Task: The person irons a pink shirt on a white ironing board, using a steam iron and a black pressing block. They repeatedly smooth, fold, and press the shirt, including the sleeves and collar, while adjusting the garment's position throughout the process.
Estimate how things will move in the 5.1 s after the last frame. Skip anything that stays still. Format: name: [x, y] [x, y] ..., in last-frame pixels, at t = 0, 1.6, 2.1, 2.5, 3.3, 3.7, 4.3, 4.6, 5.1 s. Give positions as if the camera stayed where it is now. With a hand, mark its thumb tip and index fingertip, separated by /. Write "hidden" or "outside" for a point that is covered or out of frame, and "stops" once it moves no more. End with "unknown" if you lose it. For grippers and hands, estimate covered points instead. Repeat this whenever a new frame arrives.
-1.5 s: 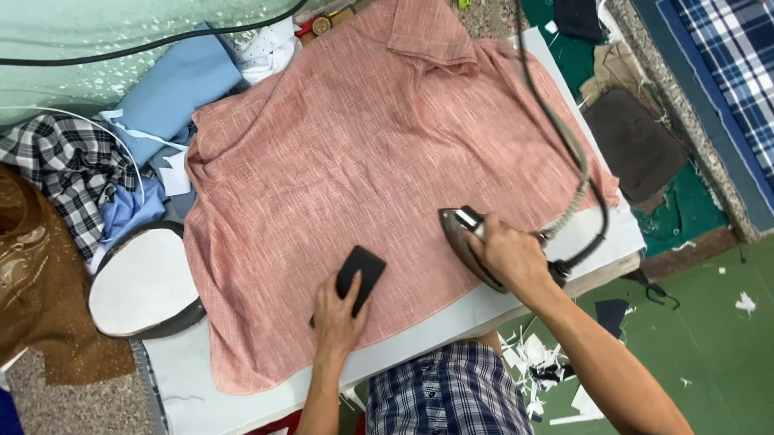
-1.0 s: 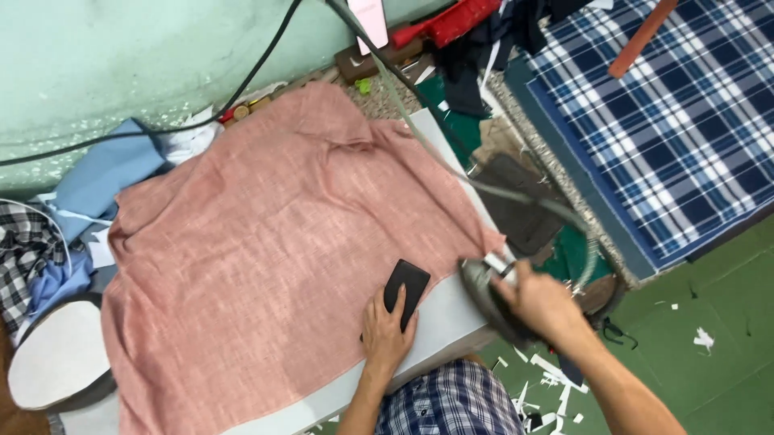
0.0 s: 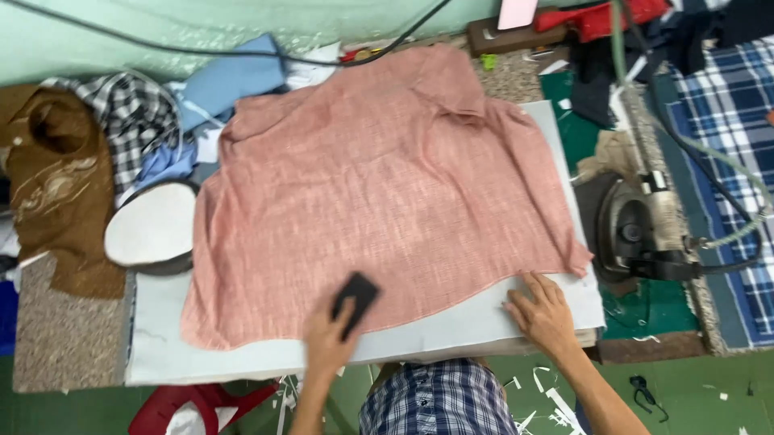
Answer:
pink short-sleeved shirt: [375, 205] [418, 248] [343, 150] [221, 102] [373, 176] [369, 180] [369, 169] [368, 178] [375, 176]
black pressing block: [351, 306] [201, 312] stops
right hand: [507, 302]/[513, 290] [476, 166]/[488, 156] [474, 40]/outside outside [527, 177]/[514, 170] [361, 268]/[346, 261] [306, 185]/[301, 175] [304, 183]/[293, 179] [306, 190]/[298, 178]

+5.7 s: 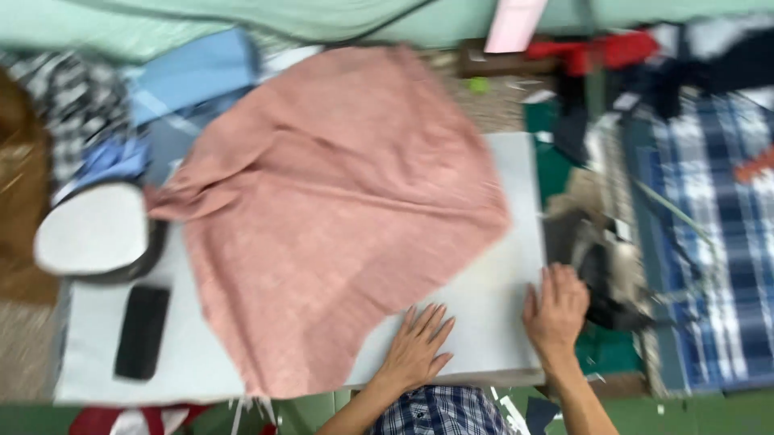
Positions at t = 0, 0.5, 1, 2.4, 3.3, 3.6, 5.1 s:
steam iron: [605, 272] [595, 279] [517, 306] [266, 231] [246, 226] [247, 225] [364, 318]
black pressing block: [143, 332] [143, 332] [143, 332] [145, 342] [302, 302] [299, 309] [315, 243]
left hand: [453, 353]/[454, 318] [533, 354]/[536, 319] [304, 305]/[303, 282] [164, 332]/[133, 316] [317, 297]/[288, 280] [314, 309]/[287, 291] [323, 260]/[326, 233]
right hand: [528, 288]/[541, 270] [601, 269]/[619, 255] [512, 299]/[531, 266] [239, 212]/[265, 205] [208, 223]/[229, 191] [209, 219]/[231, 200] [355, 293]/[372, 308]

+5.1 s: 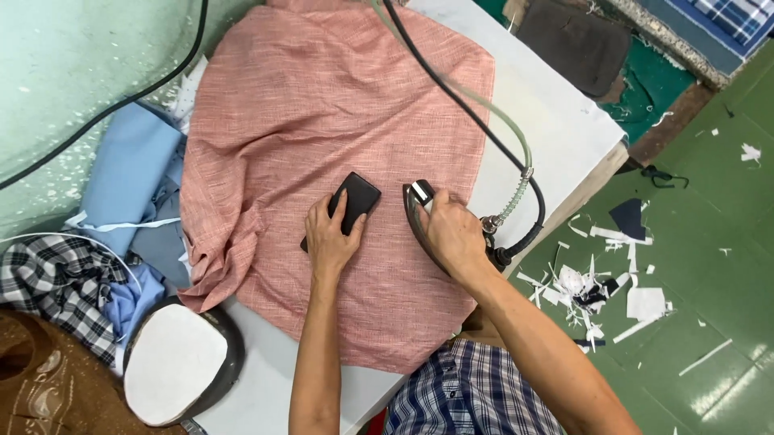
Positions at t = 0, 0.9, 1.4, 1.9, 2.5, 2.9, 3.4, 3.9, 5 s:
pink short-sleeved shirt: [333, 169] [333, 169] [333, 169] [349, 178] [330, 165] [317, 167] stops
steam iron: [438, 227] [565, 125] [564, 130] [564, 130] [564, 130] [564, 130] [564, 130] [494, 191] [475, 243]
black pressing block: [345, 211] [456, 192] [316, 320] [297, 388] stops
left hand: [364, 215]/[346, 192] [485, 196]/[452, 173] [338, 313]/[302, 307] [342, 337]/[316, 333] [395, 262]/[362, 243] [394, 254]/[366, 233] [500, 249]/[473, 219] [400, 300]/[367, 286] [430, 262]/[397, 237]
right hand: [414, 212]/[438, 212] [562, 145]/[590, 101] [475, 213]/[479, 186] [440, 159]/[442, 137] [377, 78]/[372, 45] [446, 233]/[440, 205] [598, 159]/[594, 134] [479, 197]/[480, 166] [459, 219]/[484, 211]

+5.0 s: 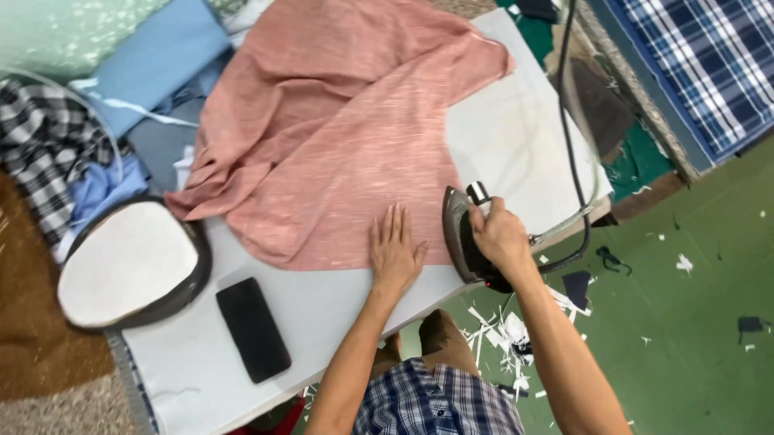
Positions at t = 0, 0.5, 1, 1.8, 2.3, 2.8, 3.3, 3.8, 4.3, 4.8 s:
pink short-sleeved shirt: [339, 133] [339, 133] [339, 133] [339, 133] [339, 133] [339, 133] [339, 133] [357, 132] [414, 127] [421, 131]
steam iron: [472, 238] [466, 217] [471, 220] [461, 190] [502, 156] [610, 119] [607, 104] stops
black pressing block: [253, 330] [253, 330] [253, 330] [438, 268] [454, 220] [538, 127] [537, 115] stops
left hand: [428, 241]/[406, 210] [429, 237]/[405, 207] [298, 301]/[246, 295] [454, 282]/[443, 250] [480, 220]/[454, 198] [562, 160]/[545, 134] [461, 230]/[449, 215] [305, 240]/[308, 250] [422, 277]/[426, 266] [148, 349]/[180, 290]
right hand: [470, 208]/[490, 211] [462, 187]/[484, 199] [466, 186]/[488, 199] [449, 155]/[474, 165] [498, 124]/[517, 127] [615, 81]/[635, 89] [626, 112]/[655, 80] [497, 155]/[512, 126] [478, 185]/[475, 195] [478, 219]/[500, 193]

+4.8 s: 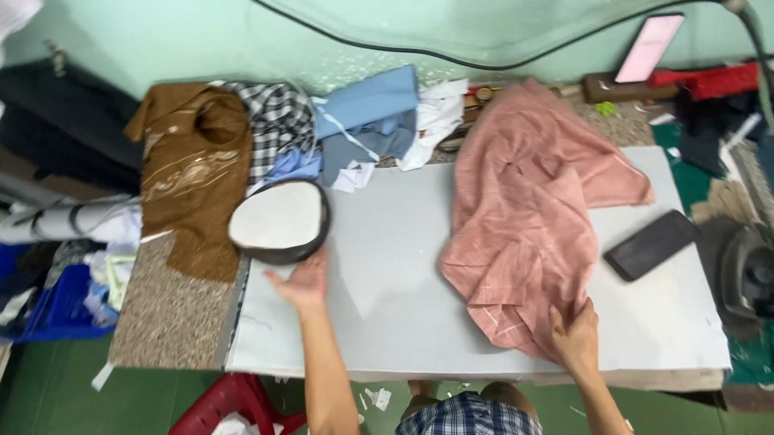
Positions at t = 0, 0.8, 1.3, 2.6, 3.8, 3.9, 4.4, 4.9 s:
pink short-sleeved shirt: [532, 217] [459, 189] [463, 237] [457, 251] [459, 315] [461, 314] [464, 285] [482, 103]
black pressing block: [651, 245] [658, 245] [637, 221] stops
left hand: [263, 273]/[298, 247] [346, 178]/[327, 164] [472, 370]/[478, 350] [471, 384]/[478, 372] [404, 310]/[403, 311] [405, 310]/[403, 311] [413, 213]/[404, 213] [327, 173]/[332, 183]
right hand: [552, 310]/[586, 300] [603, 290]/[635, 273] [594, 266]/[599, 257] [469, 253]/[446, 236] [621, 310]/[620, 295] [608, 305]/[599, 289] [649, 215]/[647, 215] [690, 164]/[687, 160]

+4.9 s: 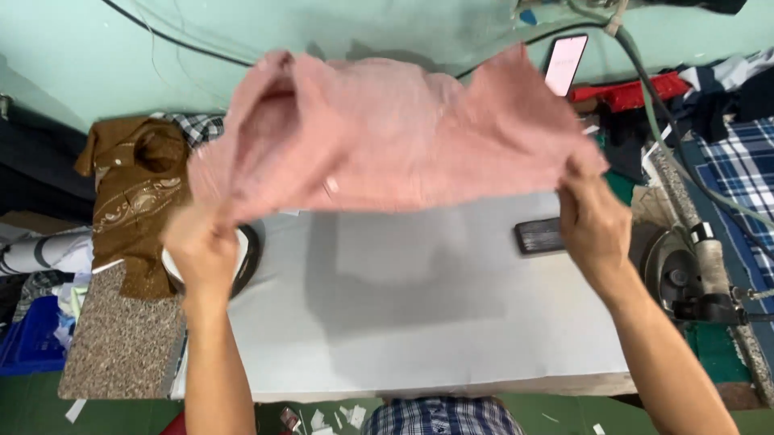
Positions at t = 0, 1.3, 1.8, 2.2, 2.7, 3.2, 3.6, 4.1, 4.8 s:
pink short-sleeved shirt: [387, 133] [365, 226] [375, 215] [375, 215] [384, 216] [373, 223] [379, 223] [374, 223] [384, 218]
white-topped pressing pad with dark rim: [224, 256] [209, 254] [339, 328] [607, 361] [486, 323] [472, 317] stops
left hand: [224, 211]/[230, 219] [209, 268]/[222, 277] [324, 386]/[304, 371] [504, 386]/[491, 358] [492, 359]/[489, 349] [493, 388]/[481, 340] [461, 356]/[456, 338] [493, 345]/[484, 343] [483, 334]/[477, 330]
right hand: [563, 186]/[561, 182] [342, 307]/[345, 302] [400, 334]/[385, 316] [653, 389]/[648, 377] [526, 340]/[520, 335] [480, 299]/[474, 276] [503, 301]/[500, 292] [501, 287]/[485, 287] [478, 289]/[476, 290]

